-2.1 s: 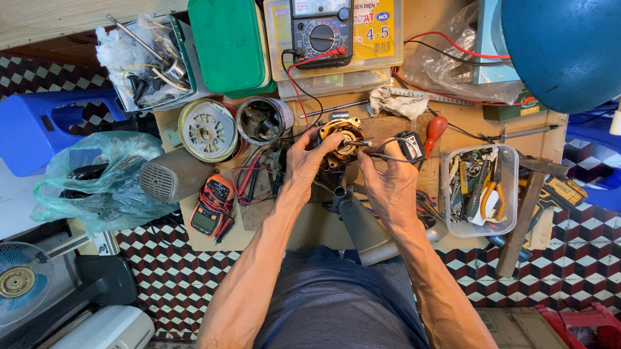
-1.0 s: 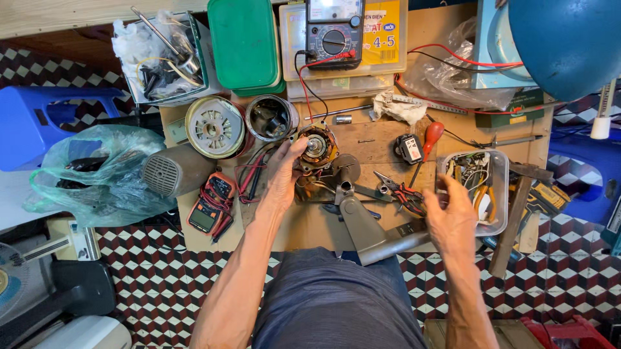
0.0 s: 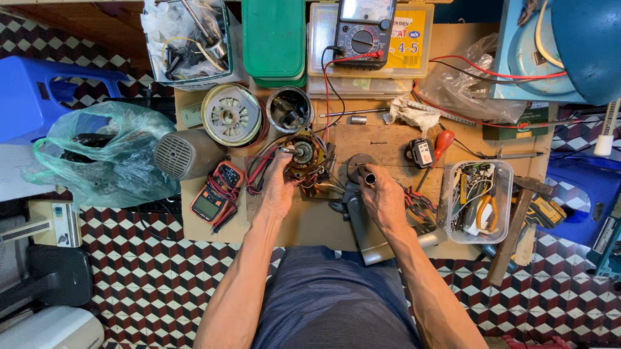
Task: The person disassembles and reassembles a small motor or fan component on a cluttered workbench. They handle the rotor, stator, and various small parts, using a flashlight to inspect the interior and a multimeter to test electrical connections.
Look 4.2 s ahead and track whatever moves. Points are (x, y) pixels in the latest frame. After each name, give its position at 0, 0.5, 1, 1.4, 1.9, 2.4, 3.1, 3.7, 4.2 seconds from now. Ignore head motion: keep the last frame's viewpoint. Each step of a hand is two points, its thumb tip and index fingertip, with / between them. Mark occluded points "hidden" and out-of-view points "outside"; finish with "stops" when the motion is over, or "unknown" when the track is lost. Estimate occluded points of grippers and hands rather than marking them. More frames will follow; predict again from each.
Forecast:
small electric fan motor: (303, 155) (306, 159) (309, 163) (325, 163) (326, 176) (309, 180) (312, 175) (349, 141) (348, 143)
red-handled pliers: (415, 201) (415, 201) (407, 191) (410, 192) (405, 192) (411, 191) (412, 191) (436, 207) (436, 207)
left hand: (288, 155)/(293, 149) (288, 157)/(293, 150) (297, 157)/(301, 150) (316, 155)/(316, 150) (318, 171)/(318, 165) (296, 176)/(300, 170) (298, 171)/(303, 164) (339, 131)/(341, 127) (340, 133)/(342, 132)
right hand: (361, 180)/(367, 167) (370, 181)/(376, 165) (410, 206)/(420, 187) (410, 208)/(420, 191) (407, 206)/(415, 189) (405, 204)/(412, 189) (402, 207)/(409, 192) (460, 189)/(466, 175) (529, 164)/(534, 144)

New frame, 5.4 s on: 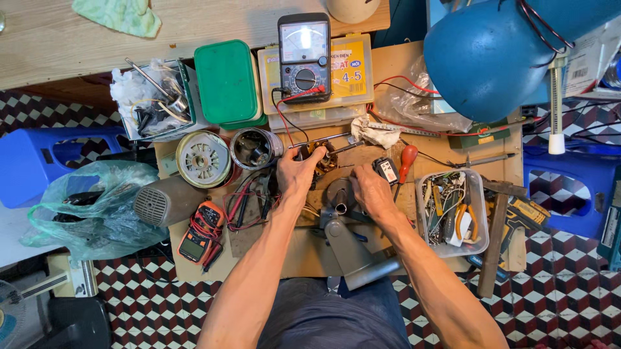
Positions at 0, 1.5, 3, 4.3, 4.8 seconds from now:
small electric fan motor: (316, 158) (328, 161) (345, 153) (325, 147) (325, 147)
small black flashlight with white label: (385, 171) (391, 162) (469, 168) stops
left hand: (323, 149)/(308, 151) (345, 163)/(316, 150) (362, 163)/(328, 151) (459, 202)/(433, 171) (438, 276)/(419, 220)
right hand: (351, 178)/(354, 173) (389, 176)/(407, 156) outside unknown

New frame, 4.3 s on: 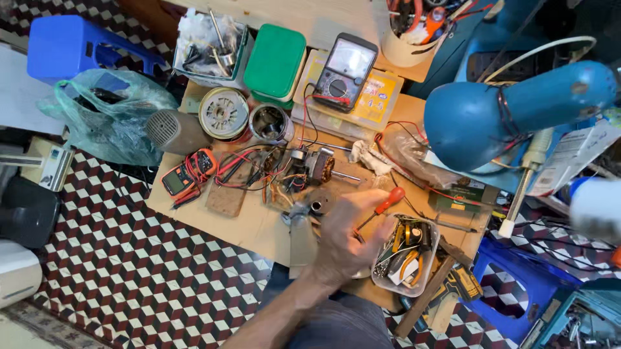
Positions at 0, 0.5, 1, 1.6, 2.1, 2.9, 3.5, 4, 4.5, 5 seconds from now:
white plastic jar with red stripes: hidden (348, 259) (306, 264) (307, 192) (328, 189) (359, 239) (372, 242) (371, 245) (376, 245) (361, 246)
round red jar lid: hidden (389, 257) (356, 266) (366, 207) (359, 208) stops
left hand: (389, 224)/(380, 190) (354, 289)/(359, 237) (304, 296)/(320, 247) (311, 214)/(314, 169) (333, 210)/(335, 165) (348, 191)/(381, 214) (358, 191)/(396, 214) (362, 198)/(398, 218) (363, 192)/(397, 207) (355, 179)/(383, 192)

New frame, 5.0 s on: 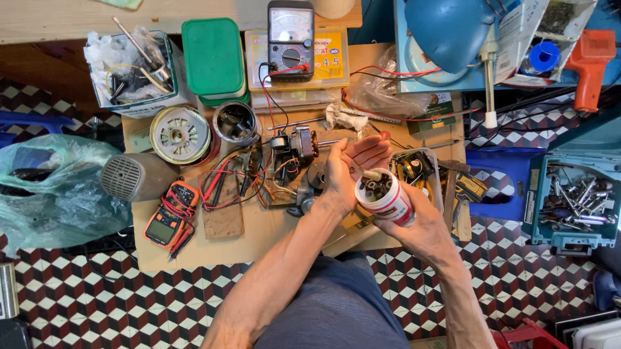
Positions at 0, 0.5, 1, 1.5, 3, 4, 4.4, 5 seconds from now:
white plastic jar with red stripes: (384, 197) (397, 192) (414, 184) stops
small metal bushing: hidden hidden (352, 168) (370, 182) hidden (427, 193) (403, 185) (400, 185)
left hand: (344, 139)/(377, 138) (316, 144)/(343, 142) (344, 133)/(379, 130) (356, 140)/(401, 145) (424, 145)/(433, 156) (423, 196)/(424, 191) (392, 184)/(398, 182) (390, 183)/(403, 181)
right hand: (376, 224)/(391, 184) (374, 201)/(399, 183) (398, 197)/(431, 180) (378, 188)/(382, 174) (472, 217)/(468, 212) (437, 196)/(429, 197) (415, 188)/(403, 187) (404, 192)/(407, 187)

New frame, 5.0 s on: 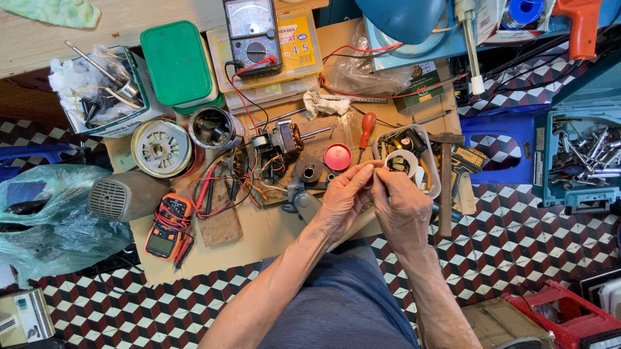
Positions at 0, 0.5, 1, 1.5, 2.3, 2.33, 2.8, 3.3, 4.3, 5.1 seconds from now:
white plastic jar with red stripes: (402, 165) (402, 165) (402, 165) (402, 165) (406, 158) (406, 158) (403, 167) (414, 173) (392, 172) (388, 175)
small metal bushing: (374, 169) (360, 166) hidden hidden hidden hidden hidden hidden hidden hidden
left hand: (365, 168)/(379, 164) (350, 165)/(365, 164) (354, 168)/(360, 173) (375, 171)/(381, 178) (381, 157)/(387, 169) (381, 157)/(387, 169) (403, 164)/(402, 160) (393, 142)/(398, 148) (353, 131)/(379, 132) (349, 137)/(371, 139)
right hand: (376, 177)/(378, 171) (370, 180)/(377, 165) (457, 176)/(460, 167) (441, 184)/(439, 178) (423, 171)/(427, 157) (422, 170)/(426, 157) (394, 179)/(420, 155) (405, 190)/(429, 158) (382, 192)/(402, 152) (378, 190)/(401, 155)

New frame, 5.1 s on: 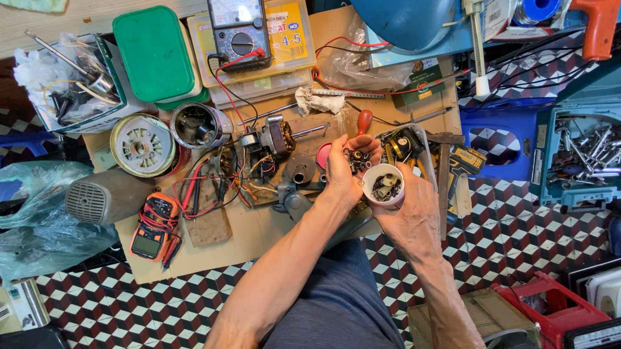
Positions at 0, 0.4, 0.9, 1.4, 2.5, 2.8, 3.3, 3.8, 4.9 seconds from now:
white plastic jar with red stripes: (384, 186) (387, 183) (407, 168) (408, 182) (398, 169) (398, 169) (398, 169) hidden hidden
left hand: (344, 134)/(367, 138) (346, 138)/(364, 138) (351, 134)/(371, 133) (352, 134)/(379, 132) (351, 138)/(381, 134) (352, 139)/(382, 134) (351, 137)/(381, 133) (352, 138)/(384, 134) (351, 142)/(382, 138)
right hand: (372, 201)/(399, 164) (373, 196)/(408, 166) (382, 171)/(425, 154) (387, 189)/(423, 173) (373, 176)/(375, 169) (377, 174)/(380, 171) (371, 184)/(371, 176) (373, 173)/(378, 165) (385, 169)/(382, 166)

